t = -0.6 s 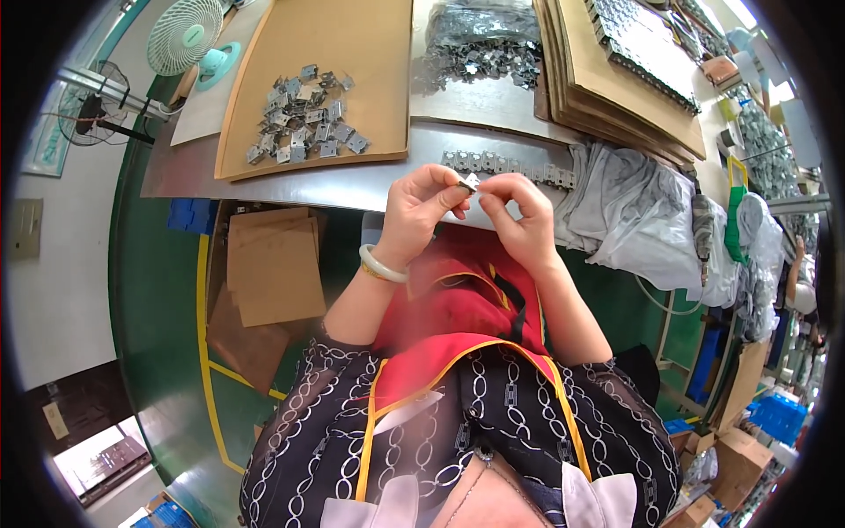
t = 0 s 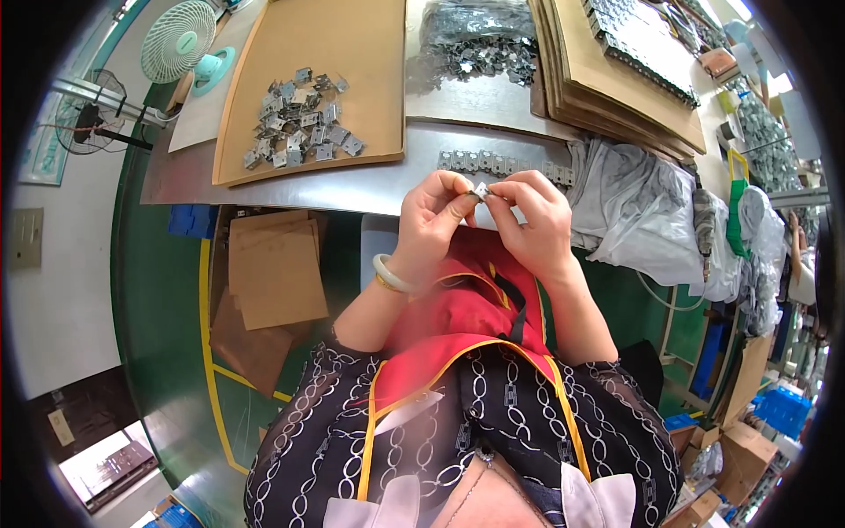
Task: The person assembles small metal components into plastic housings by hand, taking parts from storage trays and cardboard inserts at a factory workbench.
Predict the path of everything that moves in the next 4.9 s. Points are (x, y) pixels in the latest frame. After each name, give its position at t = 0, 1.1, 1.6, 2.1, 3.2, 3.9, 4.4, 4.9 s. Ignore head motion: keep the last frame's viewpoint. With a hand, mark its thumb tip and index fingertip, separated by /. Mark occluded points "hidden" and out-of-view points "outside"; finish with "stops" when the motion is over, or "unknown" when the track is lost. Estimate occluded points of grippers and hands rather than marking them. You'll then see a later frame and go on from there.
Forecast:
small flat metal plate: (481, 191) (490, 208) (489, 212) (488, 217) (494, 196) (488, 199) (487, 199) hidden
square metal bracket housing: (338, 135) (338, 135) (338, 135) hidden (460, 185) (472, 205) (477, 204) (493, 206)
square metal bracket housing: (353, 145) (353, 145) (353, 145) (354, 140) (382, 130) stops
left hand: (474, 198)/(472, 191) (474, 209)/(477, 202) (478, 212)/(484, 207) (358, 143)/(346, 137) (448, 190)/(456, 167) (469, 213)/(473, 191) (476, 210)/(476, 192) (478, 211)/(482, 197)
right hand: (493, 195)/(497, 188) (495, 209)/(496, 202) (493, 217)/(499, 202) (495, 216)/(505, 198) (498, 199)/(511, 185) (494, 199)/(511, 188) (488, 200)/(504, 193) (489, 205)/(498, 197)

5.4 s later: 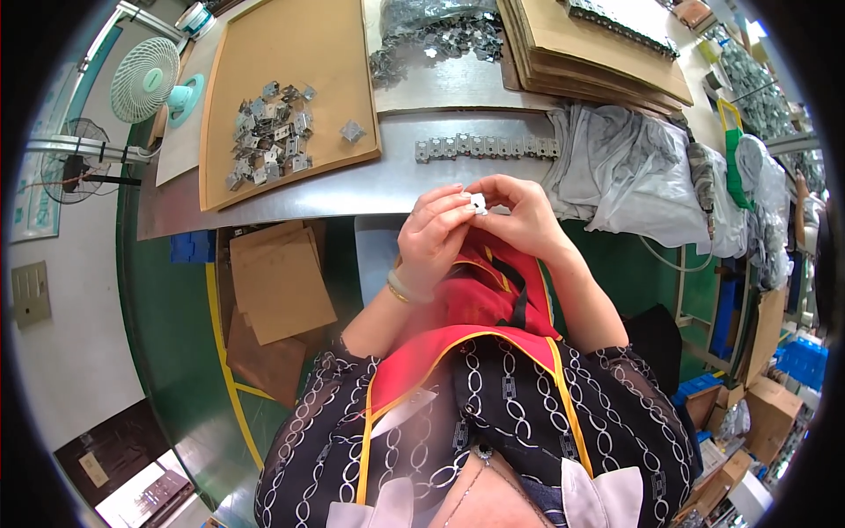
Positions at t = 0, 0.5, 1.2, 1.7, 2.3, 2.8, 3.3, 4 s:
square metal bracket housing: (475, 203) (476, 222) (409, 155) hidden hidden hidden hidden hidden
short row of metal brackets: (436, 148) (436, 148) (436, 148) (442, 148) (457, 148) (443, 153) (444, 159) (466, 183)
long row of metal brackets: (523, 148) (523, 148) (523, 148) (523, 148) (523, 148) (527, 148) (509, 151) (490, 186)
left hand: (468, 217)/(471, 208) (463, 238)/(471, 222) (414, 170)/(408, 139) (430, 162)/(428, 136) (452, 161)/(451, 139) (438, 167)/(434, 147) (441, 171)/(436, 152) (460, 191)/(463, 167)
right hand: (472, 215)/(470, 191) (470, 232)/(471, 210) (497, 209)/(497, 192) (506, 217)/(505, 203) (580, 176)/(581, 166) (541, 160)/(542, 126) (505, 166)/(509, 135) (492, 192)/(491, 167)

